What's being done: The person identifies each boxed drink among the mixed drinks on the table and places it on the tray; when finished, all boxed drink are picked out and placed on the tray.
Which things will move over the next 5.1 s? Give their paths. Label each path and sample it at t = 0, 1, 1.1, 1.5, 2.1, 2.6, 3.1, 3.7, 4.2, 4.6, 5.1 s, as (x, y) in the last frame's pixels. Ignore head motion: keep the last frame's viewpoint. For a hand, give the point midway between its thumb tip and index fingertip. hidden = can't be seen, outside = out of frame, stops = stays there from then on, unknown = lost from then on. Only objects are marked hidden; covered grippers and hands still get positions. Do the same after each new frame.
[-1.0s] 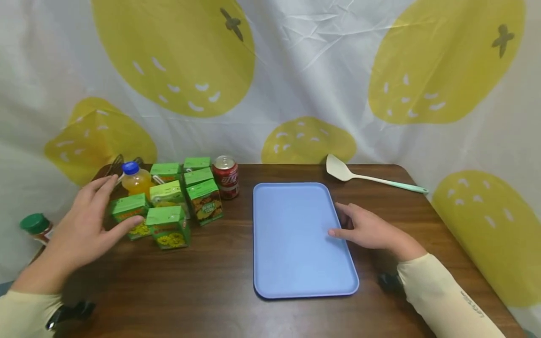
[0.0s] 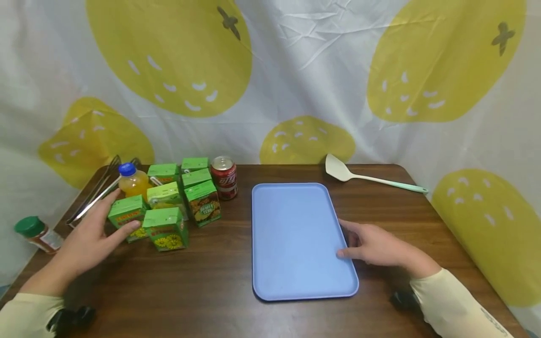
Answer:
green drink carton with yellow flowers: (130, 217) (129, 218) (128, 218) (127, 220) (110, 206) (110, 183) (164, 174) (220, 185) (246, 192) (266, 199) (287, 201)
left hand: (141, 202) (140, 206) (139, 207) (136, 208) (115, 196) (114, 175) (165, 167) (221, 175) (249, 184) (269, 189) (289, 192)

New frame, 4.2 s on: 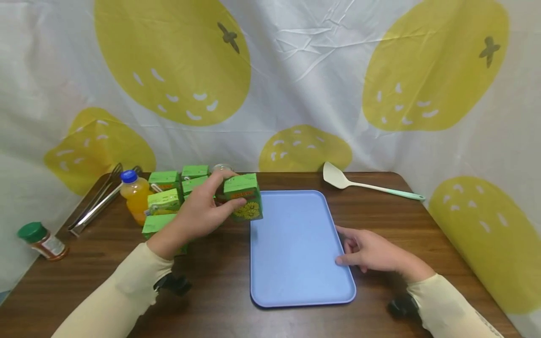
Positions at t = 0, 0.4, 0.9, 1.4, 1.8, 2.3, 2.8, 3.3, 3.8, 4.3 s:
green drink carton with yellow flowers: (243, 196) (263, 204) (284, 207) (296, 205) (302, 202) (308, 196) (311, 192) stops
left hand: (248, 190) (267, 195) (287, 198) (299, 197) (304, 194) (309, 188) (312, 184) (313, 182) (308, 177) (301, 171)

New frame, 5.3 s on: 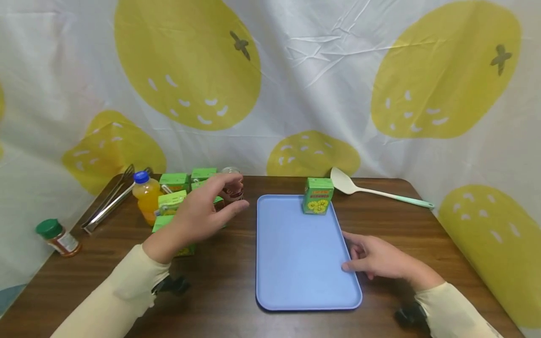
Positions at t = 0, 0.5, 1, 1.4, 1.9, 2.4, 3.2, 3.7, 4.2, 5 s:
green drink carton with yellow flowers: (173, 237) (173, 237) (173, 237) (173, 237) (175, 235) (175, 235) (176, 235) (176, 236) (176, 236) (193, 236)
left hand: (250, 191) (217, 197) (193, 204) (188, 217) (187, 220) (186, 221) (184, 222) (183, 224) (183, 226) (199, 222)

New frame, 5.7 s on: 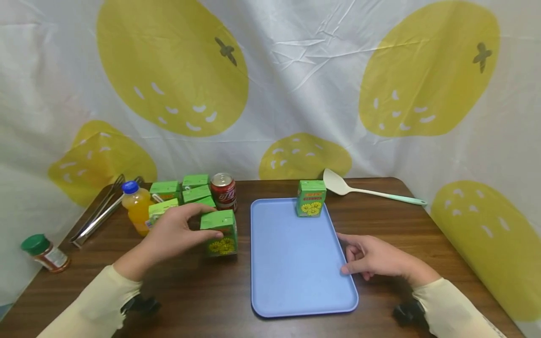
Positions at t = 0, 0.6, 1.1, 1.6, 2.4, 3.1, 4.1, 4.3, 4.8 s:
green drink carton with yellow flowers: (220, 234) (254, 231) (274, 227) (292, 222) (308, 220) (315, 217) stops
left hand: (226, 220) (259, 220) (279, 215) (295, 211) (312, 210) (317, 207) (305, 198) (299, 195) (281, 199)

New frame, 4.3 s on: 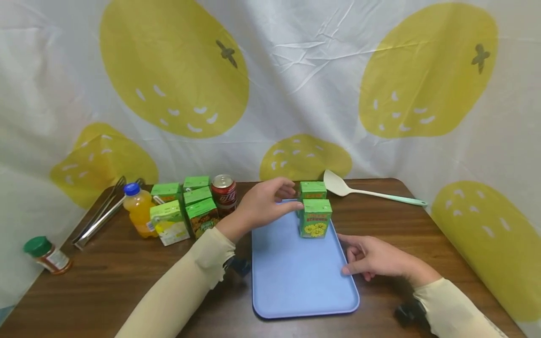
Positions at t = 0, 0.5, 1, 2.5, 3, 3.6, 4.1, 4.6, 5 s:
left hand: (300, 196) (281, 200) (255, 201) (189, 205) (188, 205) (188, 208) (186, 213) (182, 217) (180, 217)

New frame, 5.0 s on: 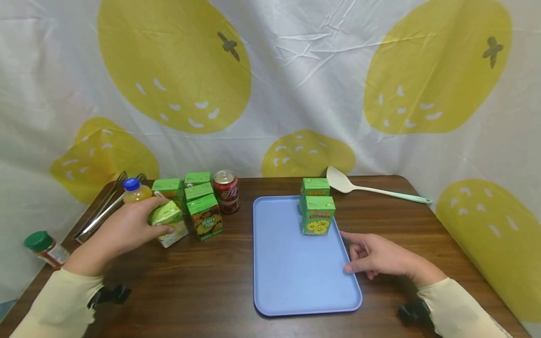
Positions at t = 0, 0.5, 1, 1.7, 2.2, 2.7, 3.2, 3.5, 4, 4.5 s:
lime green and white drink carton: (169, 223) (167, 226) (171, 234) (212, 240) (245, 236) (274, 237) (300, 239) (310, 240) (322, 241) (325, 241)
left hand: (182, 213) (181, 214) (185, 218) (225, 228) (255, 225) (283, 227) (308, 230) (318, 231) (328, 231) (333, 231)

